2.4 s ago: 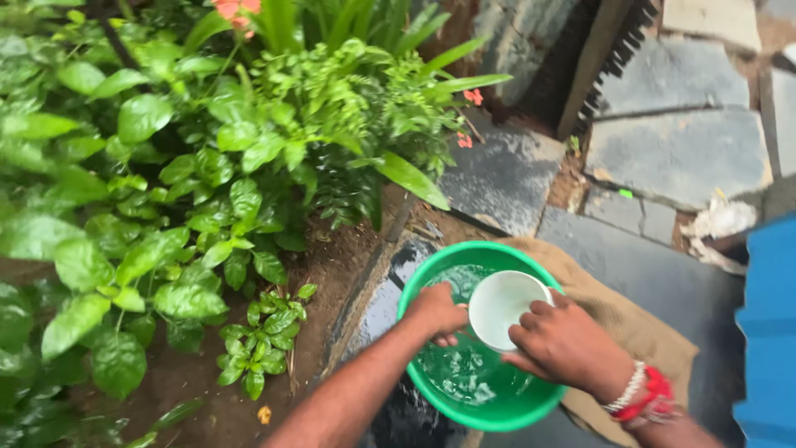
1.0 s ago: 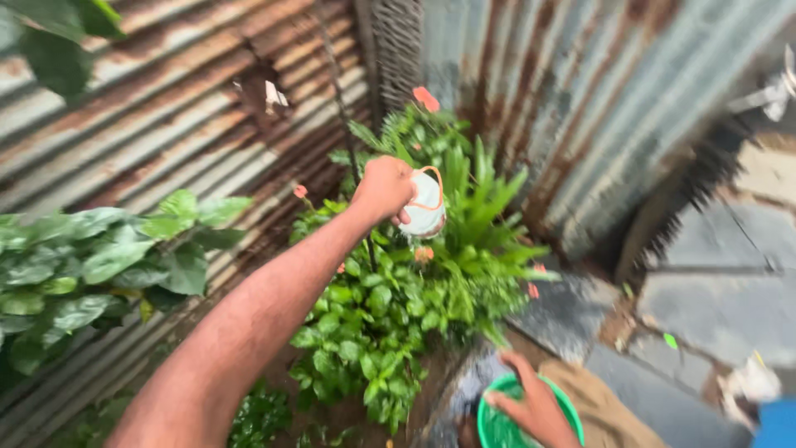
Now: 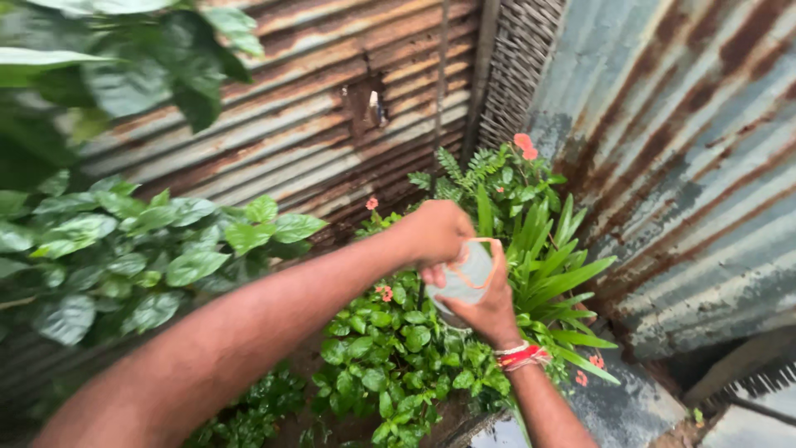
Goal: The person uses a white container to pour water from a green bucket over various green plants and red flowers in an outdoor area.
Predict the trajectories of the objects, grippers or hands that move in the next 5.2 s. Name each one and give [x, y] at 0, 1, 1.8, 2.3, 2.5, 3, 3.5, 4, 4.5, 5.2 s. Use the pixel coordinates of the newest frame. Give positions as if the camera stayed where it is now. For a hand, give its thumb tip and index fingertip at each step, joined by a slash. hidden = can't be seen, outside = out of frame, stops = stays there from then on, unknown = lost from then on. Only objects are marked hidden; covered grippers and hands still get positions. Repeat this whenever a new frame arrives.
clear plastic bottle with orange handle: [461, 281] [474, 241] [478, 235] [483, 231] [489, 228] [492, 224] [490, 226] [504, 234] [494, 229] [518, 206]
left hand: [455, 255]/[463, 259] [468, 218]/[488, 206] [472, 211]/[490, 213] [477, 207]/[494, 213] [483, 206]/[498, 213] [484, 201]/[500, 204] [479, 205]/[495, 206] [489, 214]/[500, 215] [477, 209]/[488, 214] [508, 193]/[517, 192]
right hand: [443, 299]/[500, 241] [456, 249]/[481, 214] [465, 242]/[483, 214] [471, 237]/[486, 215] [475, 234]/[491, 211] [478, 228]/[494, 200] [467, 236]/[524, 198] [483, 241]/[488, 230] [480, 236]/[493, 221] [504, 207]/[519, 193]

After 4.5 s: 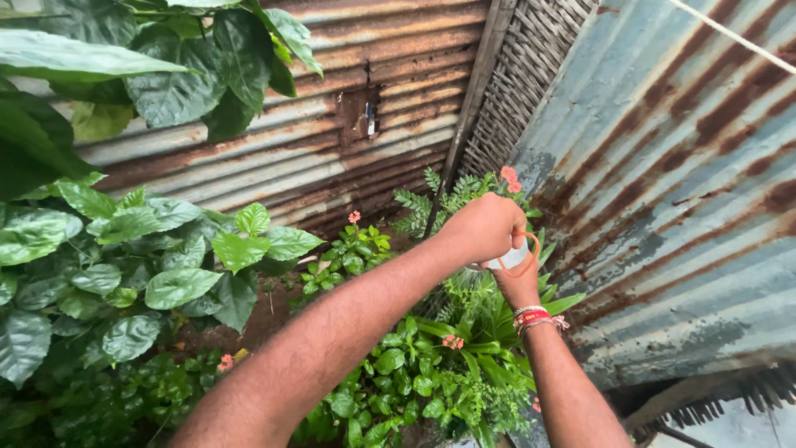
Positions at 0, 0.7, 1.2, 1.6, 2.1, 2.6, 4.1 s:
clear plastic bottle with orange handle: [507, 255] [530, 231] [546, 204] [554, 193] [553, 189] [547, 182] [524, 187]
left hand: [503, 240]/[514, 245] [530, 222]/[538, 221] [551, 189]/[561, 194] [559, 180]/[570, 181] [557, 175]/[569, 178] [551, 170]/[563, 170] [528, 172]/[539, 171]
right hand: [484, 256]/[496, 241] [509, 228]/[523, 214] [522, 208]/[535, 195] [526, 199]/[535, 190] [526, 195]/[534, 186] [521, 187]/[528, 179] [502, 197]/[505, 188]

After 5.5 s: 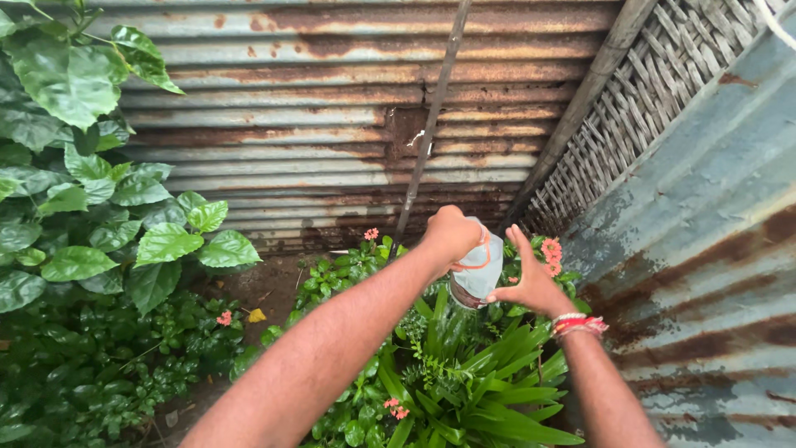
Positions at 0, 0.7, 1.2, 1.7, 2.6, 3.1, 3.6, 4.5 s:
clear plastic bottle with orange handle: [476, 264] [514, 251] [543, 246] [549, 236] [545, 216] [530, 207] [533, 207] [541, 207]
left hand: [481, 236]/[475, 233] [524, 230]/[509, 214] [545, 231]/[533, 209] [545, 228]/[537, 207] [531, 213]/[527, 175] [517, 201]/[506, 160] [520, 208]/[508, 163] [523, 209]/[514, 161]
right hand: [489, 302]/[518, 227] [500, 266]/[511, 248] [520, 257]/[538, 246] [527, 248]/[545, 235] [544, 217]/[553, 209] [528, 207]/[536, 197] [525, 209]/[530, 200] [544, 204]/[543, 197]

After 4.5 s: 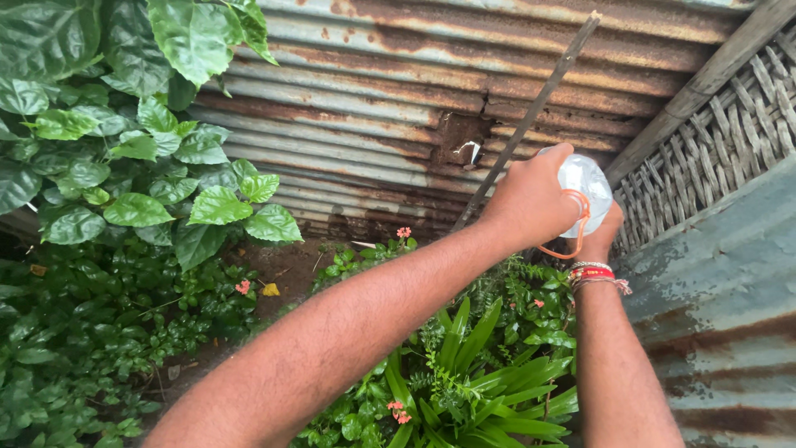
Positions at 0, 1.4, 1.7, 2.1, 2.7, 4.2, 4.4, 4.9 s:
clear plastic bottle with orange handle: [581, 197] [597, 203] [602, 204] [604, 209] [585, 223] [480, 300] [472, 306] [487, 282]
left hand: [572, 198]/[564, 145] [588, 203]/[587, 164] [594, 205]/[592, 162] [599, 204]/[595, 180] [582, 218]/[582, 193] [462, 317]/[517, 307] [466, 312]/[521, 302] [492, 278]/[504, 256]
right hand: [578, 193]/[577, 186] [586, 202]/[590, 195] [588, 205]/[592, 195] [589, 211]/[597, 201] [577, 226]/[583, 215] [438, 295]/[508, 244] [438, 309]/[514, 258] [450, 306]/[530, 265]

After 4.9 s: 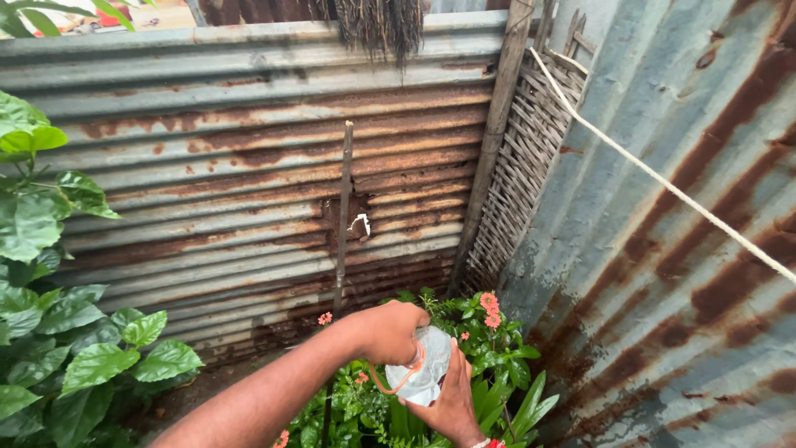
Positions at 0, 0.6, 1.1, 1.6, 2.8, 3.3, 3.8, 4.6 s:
clear plastic bottle with orange handle: [420, 366] [414, 362] [417, 379] [425, 376] [436, 380] [443, 342] [446, 337] [452, 319]
left hand: [412, 359]/[421, 338] [401, 338]/[404, 336] [409, 354]/[430, 330] [419, 357]/[444, 339] [431, 333]/[447, 329] [446, 298]/[446, 291] [430, 275]/[436, 264] [480, 282]/[474, 274]
right hand: [403, 401]/[456, 341] [406, 414]/[462, 361] [404, 432]/[445, 364] [405, 440]/[456, 340] [417, 395]/[467, 327] [425, 357]/[473, 302] [428, 347]/[477, 294] [436, 338]/[474, 272]

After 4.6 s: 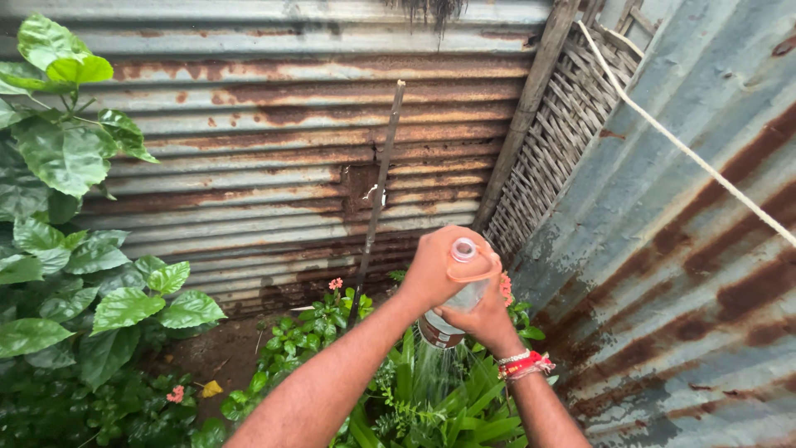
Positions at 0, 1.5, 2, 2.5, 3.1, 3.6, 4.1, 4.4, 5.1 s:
clear plastic bottle with orange handle: [455, 294] [428, 334] [417, 337] [440, 325] [463, 317] [484, 328] [516, 320] [529, 315] [582, 326]
left hand: [489, 259]/[483, 250] [448, 299]/[443, 292] [432, 306]/[427, 296] [460, 301]/[456, 290] [477, 305]/[478, 294] [499, 316]/[498, 304] [537, 315]/[532, 302] [556, 309]/[551, 297] [624, 316]/[622, 303]
right hand: [437, 311]/[482, 246] [400, 374]/[445, 319] [395, 376]/[430, 320] [419, 359]/[455, 304] [438, 341]/[461, 281] [461, 356]/[507, 290] [485, 339]/[521, 292] [497, 337]/[535, 282] [542, 362]/[581, 284]

